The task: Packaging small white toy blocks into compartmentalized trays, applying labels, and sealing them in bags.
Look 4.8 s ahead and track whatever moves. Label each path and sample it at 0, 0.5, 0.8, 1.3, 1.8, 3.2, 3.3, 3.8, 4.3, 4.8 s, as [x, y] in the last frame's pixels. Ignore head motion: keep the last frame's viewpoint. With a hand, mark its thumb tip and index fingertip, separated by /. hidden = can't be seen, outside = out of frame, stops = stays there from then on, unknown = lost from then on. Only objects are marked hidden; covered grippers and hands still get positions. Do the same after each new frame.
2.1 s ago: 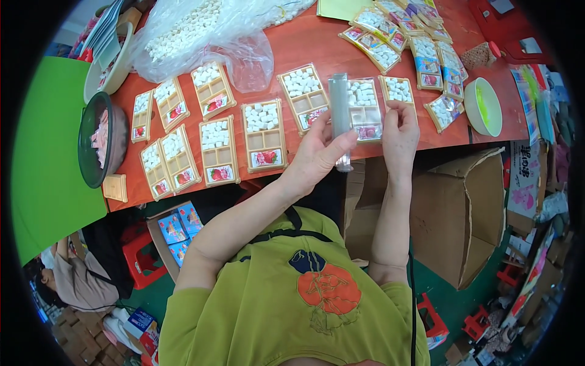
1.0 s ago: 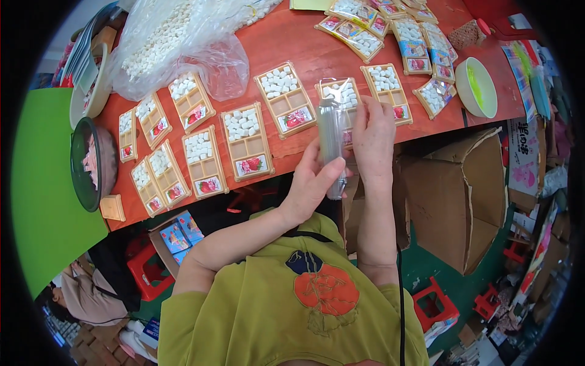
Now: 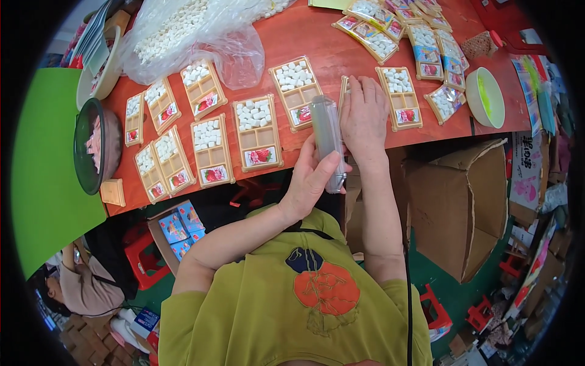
stack of clear plastic bags: [328, 143] [319, 137] [310, 130] [332, 128] [347, 128] [359, 120] [360, 120] [381, 108] [389, 105] [389, 105]
clear plastic bag: hidden hidden hidden hidden hidden [385, 116] [396, 117] [400, 97] [401, 94] [401, 89]
left hand: [336, 153]/[331, 134] [312, 142]/[330, 133] [302, 139]/[327, 125] [338, 145]/[335, 114] [352, 145]/[350, 114] [372, 139]/[351, 102] [373, 137]/[350, 101] [394, 112]/[380, 99] [400, 107]/[390, 101] [398, 105]/[388, 102]
right hand: [348, 93]/[353, 77] [359, 87]/[351, 72] [325, 144]/[321, 141] [346, 142]/[339, 146] [359, 152]/[351, 151] [401, 138]/[396, 137] [407, 136]/[402, 135] [416, 92]/[418, 91] [413, 101]/[416, 95] [407, 95]/[407, 83]

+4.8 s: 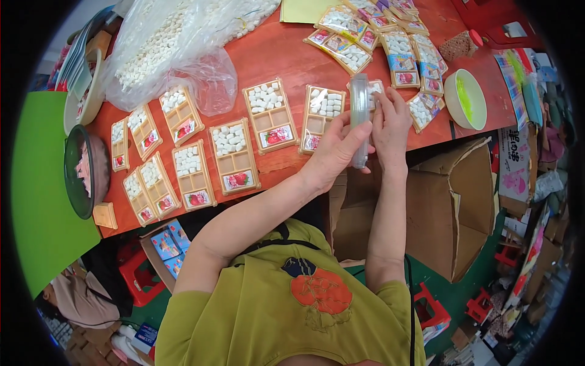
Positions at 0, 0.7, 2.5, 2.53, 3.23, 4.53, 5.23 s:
stack of clear plastic bags: [360, 121] [244, 146] [144, 137] [144, 136] [143, 139] [151, 121] [126, 173]
clear plastic bag: hidden hidden [174, 119] [174, 118] [172, 118] [166, 116] [128, 132]
left hand: [367, 123]/[361, 116] [234, 167]/[250, 135] [135, 142]/[145, 133] [135, 143]/[145, 134] [135, 143]/[144, 135] [134, 121]/[161, 111] [114, 187]/[135, 177]
right hand: [381, 107]/[380, 94] [253, 170]/[250, 176] [199, 105]/[202, 109] [199, 105]/[201, 109] [195, 101]/[198, 106] [183, 89]/[188, 80] [128, 194]/[133, 193]

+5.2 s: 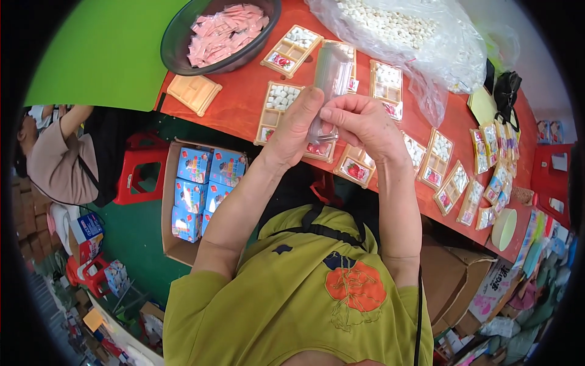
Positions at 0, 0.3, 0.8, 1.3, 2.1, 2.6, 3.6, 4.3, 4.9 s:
stack of clear plastic bags: [328, 90] [314, 89] [300, 89] [246, 95] [235, 105] stops
clear plastic bag: hidden hidden hidden [348, 89] [343, 91] [343, 81] [344, 67] stops
large plastic bag of white blocks: [402, 35] [402, 35] [402, 35] [402, 35] [402, 35] [402, 35] [398, 25] [400, 23] [407, 24]
left hand: [313, 88]/[331, 103] [296, 87]/[317, 100] [292, 90]/[303, 85] [255, 114]/[235, 92] [329, 107]/[321, 83] [342, 93]/[338, 70] [354, 98]/[346, 80] stops
right hand: [325, 112]/[322, 114] [310, 112]/[309, 113] [302, 108]/[299, 114] [367, 74]/[366, 76] [365, 86]/[362, 87] [360, 76]/[355, 77] [412, 68]/[402, 61] [409, 56]/[409, 53] [386, 47]/[389, 30]

